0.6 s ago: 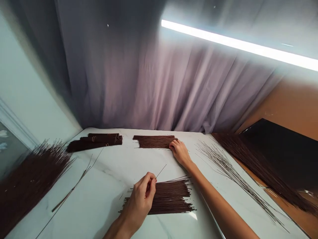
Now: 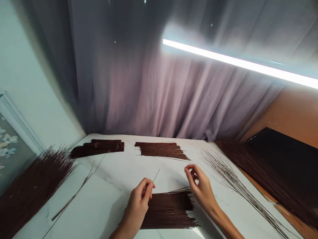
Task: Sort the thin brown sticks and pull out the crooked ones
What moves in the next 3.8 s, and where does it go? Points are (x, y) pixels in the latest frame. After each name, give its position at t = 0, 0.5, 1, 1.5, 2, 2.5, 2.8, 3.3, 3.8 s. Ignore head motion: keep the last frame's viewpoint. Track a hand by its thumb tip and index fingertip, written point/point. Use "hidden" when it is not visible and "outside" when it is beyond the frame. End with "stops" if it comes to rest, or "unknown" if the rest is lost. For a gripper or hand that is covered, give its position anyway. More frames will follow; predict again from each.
thin brown stick: (146, 191) (145, 197) (143, 202) (144, 206) outside outside outside outside (142, 238)
thin brown stick: hidden (157, 180) (152, 180) (151, 182) (168, 210) (162, 197) (166, 199) (168, 208) (160, 195)
left hand: (155, 181)/(155, 192) (155, 179)/(157, 188) (156, 180)/(157, 188) (154, 180)/(158, 190) (177, 225)/outside (169, 205)/(168, 221) (178, 218)/(175, 235) (178, 225)/outside (168, 203)/(170, 221)
right hand: (186, 169)/(185, 172) (180, 196)/(181, 201) (177, 199)/(175, 201) (175, 198)/(171, 201) (174, 197)/(175, 204) (178, 216)/(178, 227) (187, 197)/(181, 202) (179, 197)/(177, 205) (186, 213)/(181, 218)

